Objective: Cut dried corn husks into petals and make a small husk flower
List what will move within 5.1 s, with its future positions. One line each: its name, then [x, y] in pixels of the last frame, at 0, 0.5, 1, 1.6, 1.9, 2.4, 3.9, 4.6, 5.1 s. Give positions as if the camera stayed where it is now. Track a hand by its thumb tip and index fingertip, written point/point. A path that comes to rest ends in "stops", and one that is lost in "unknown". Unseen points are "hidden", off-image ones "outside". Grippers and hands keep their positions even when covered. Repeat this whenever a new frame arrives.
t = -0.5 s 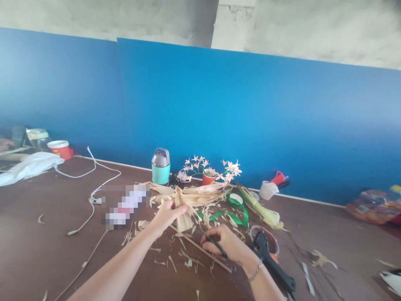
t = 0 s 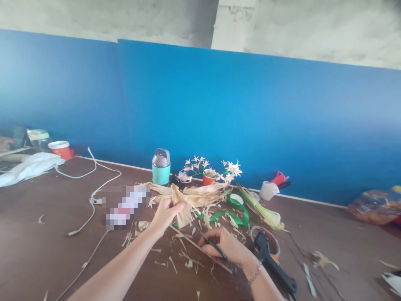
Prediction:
right hand: [203, 248]/[202, 249] [202, 249]/[200, 250] [204, 246]/[201, 249] [203, 243]/[202, 246] [202, 240]/[202, 245] [198, 243]/[198, 241] [203, 245]/[201, 246] stops

